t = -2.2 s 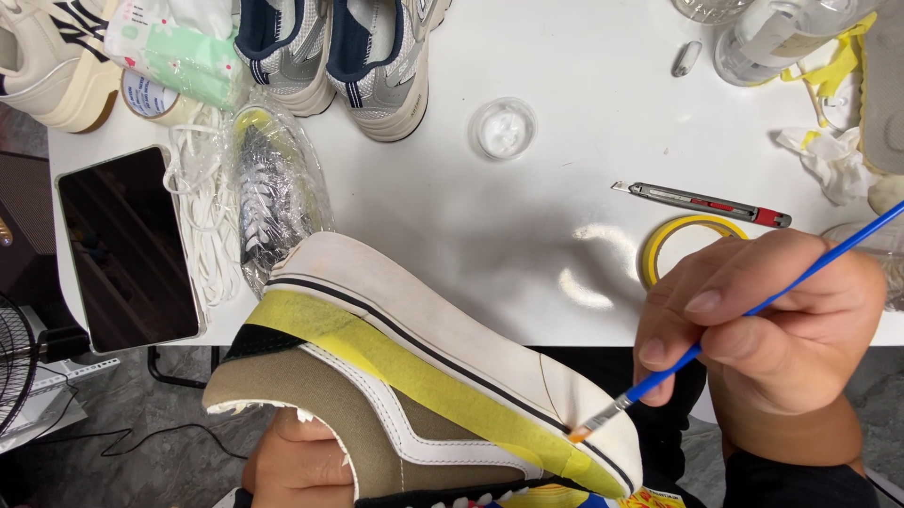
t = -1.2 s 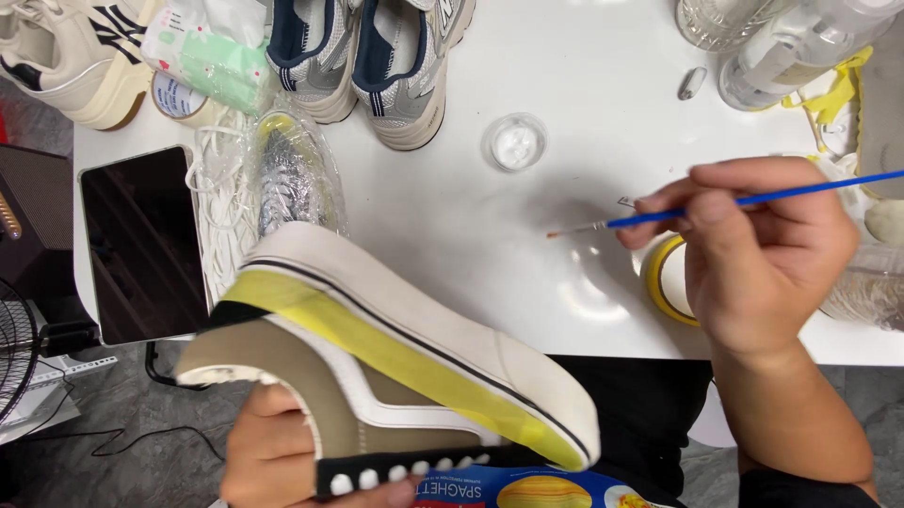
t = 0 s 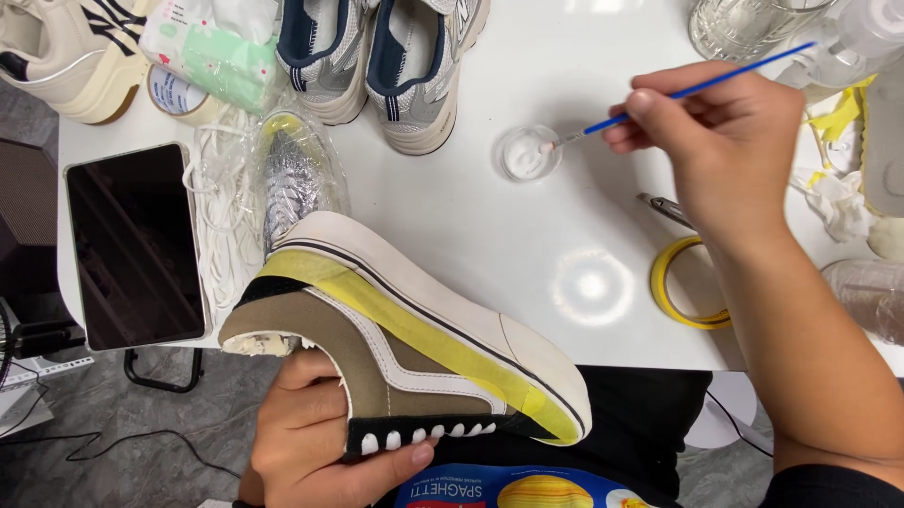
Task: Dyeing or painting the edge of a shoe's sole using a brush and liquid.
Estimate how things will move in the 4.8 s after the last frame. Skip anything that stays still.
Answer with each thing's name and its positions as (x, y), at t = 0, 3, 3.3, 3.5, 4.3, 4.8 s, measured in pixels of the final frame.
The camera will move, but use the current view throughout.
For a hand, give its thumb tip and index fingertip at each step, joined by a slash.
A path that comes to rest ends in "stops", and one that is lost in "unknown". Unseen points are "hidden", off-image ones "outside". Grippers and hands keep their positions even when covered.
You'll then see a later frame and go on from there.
olive and black sneaker with yellow masking tape: (407, 339) hidden (383, 345) (402, 321) (456, 268) (456, 291)
blue-handled paintbrush: (675, 96) (761, 353) (753, 349) (786, 383) (867, 448) (758, 311)
right hand: (630, 100)/(627, 92) (732, 341)/(740, 330) (706, 341)/(717, 333) (745, 371)/(757, 362) (812, 423)/(843, 412) (758, 312)/(751, 298)

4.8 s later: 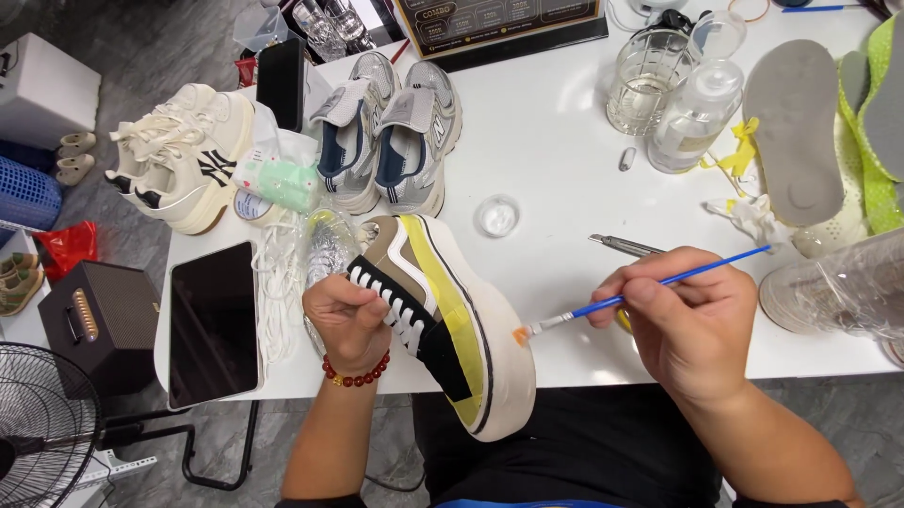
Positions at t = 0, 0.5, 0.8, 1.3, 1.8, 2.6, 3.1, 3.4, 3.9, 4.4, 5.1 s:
olive and black sneaker with yellow masking tape: (444, 319) (440, 317) (439, 313) (437, 317) (438, 338) (444, 350) (444, 350) (447, 350) (450, 352) (452, 352) (460, 352)
blue-handled paintbrush: (641, 291) (639, 340) (669, 334) (644, 335) (613, 335) (595, 265) (601, 286) (595, 284) (578, 276) (575, 286) (596, 281)
left hand: (378, 301)/(368, 298) (376, 303)/(367, 299) (377, 297)/(368, 295) (373, 300)/(364, 300) (378, 323)/(368, 315) (388, 336)/(375, 329) (390, 338)/(378, 328) (392, 340)/(380, 334) (396, 342)/(384, 333) (398, 332)/(386, 322) (410, 342)/(394, 340)
right hand: (641, 291)/(635, 283) (637, 321)/(631, 324) (655, 323)/(652, 324) (643, 320)/(638, 324) (613, 316)/(609, 320) (586, 263)/(581, 267) (591, 278)/(586, 279) (589, 280)/(583, 282) (574, 271)/(568, 276) (574, 276)/(563, 292) (602, 259)/(591, 280)

